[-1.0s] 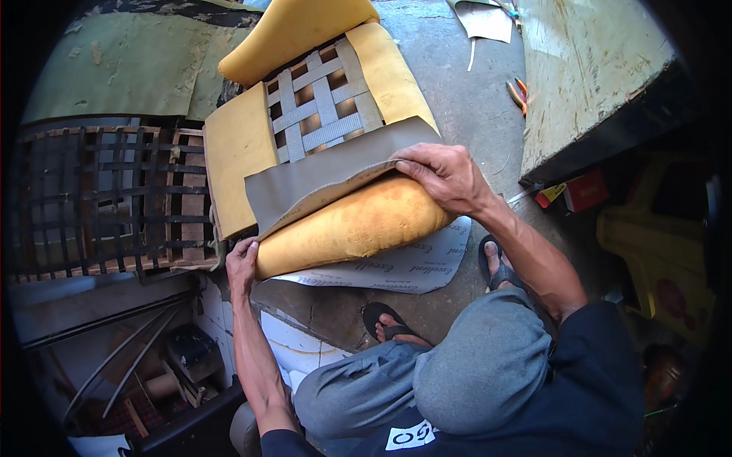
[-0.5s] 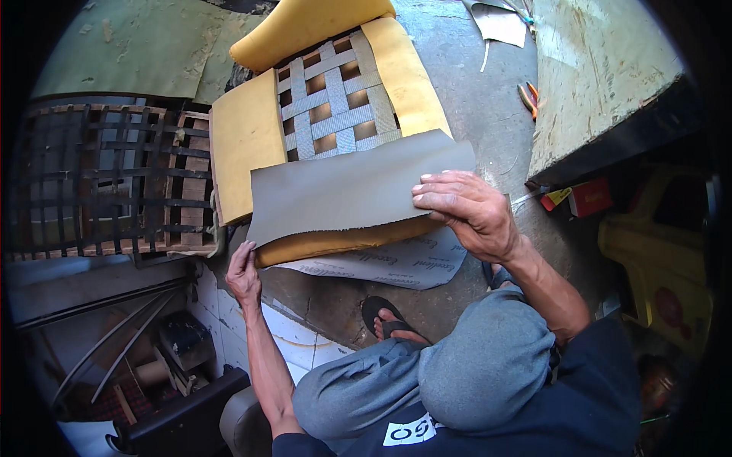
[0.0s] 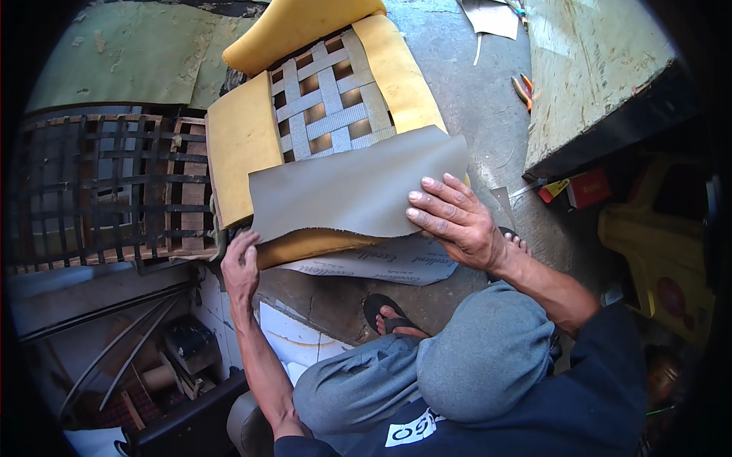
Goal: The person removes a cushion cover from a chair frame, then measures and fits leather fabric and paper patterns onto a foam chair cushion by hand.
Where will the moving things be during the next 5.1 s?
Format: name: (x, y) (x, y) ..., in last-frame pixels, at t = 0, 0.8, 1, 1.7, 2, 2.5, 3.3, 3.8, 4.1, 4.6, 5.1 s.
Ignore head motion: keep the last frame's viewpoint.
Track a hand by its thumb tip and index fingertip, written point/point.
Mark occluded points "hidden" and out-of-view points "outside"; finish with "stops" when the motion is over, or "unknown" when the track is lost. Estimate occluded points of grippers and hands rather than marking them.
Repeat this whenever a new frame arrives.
grey leather piece with printed backing: (349, 190) (354, 181) (356, 180) (346, 180) (338, 184) (181, 129) (296, 178) (179, 107) (236, 111) (236, 111) hidden
large leather piece with white printed backing: (383, 263) (383, 263) (383, 263) (383, 263) (383, 263) (382, 263) (216, 354) (180, 102) (251, 168) (251, 168) hidden
left hand: (249, 246)/(253, 232) (428, 229)/(435, 175) (419, 214)/(434, 186) (420, 215)/(440, 173) (409, 201)/(435, 162) (105, 121)/(104, 117) (363, 289)/(263, 227) (103, 121)/(82, 108) (263, 202)/(255, 188) (442, 436)/(449, 431) unknown
right hand: (430, 225)/(411, 211) (458, 149)/(439, 135) (467, 168)/(453, 158) (472, 175)/(467, 160) (477, 213)/(476, 196) (460, 231)/(468, 197) (348, 262)/(339, 226) (371, 225)/(360, 197) (396, 216)/(381, 199) (507, 337)/(510, 263) unknown

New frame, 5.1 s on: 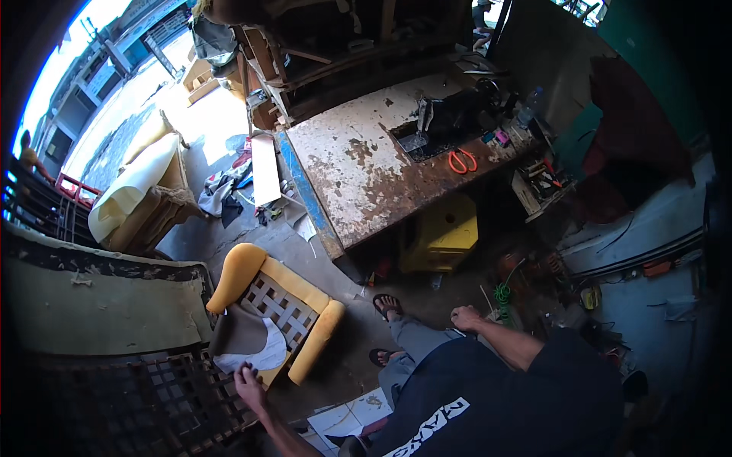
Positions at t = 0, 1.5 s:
right hand: (451, 316)/(449, 316) (486, 242)/(488, 243)

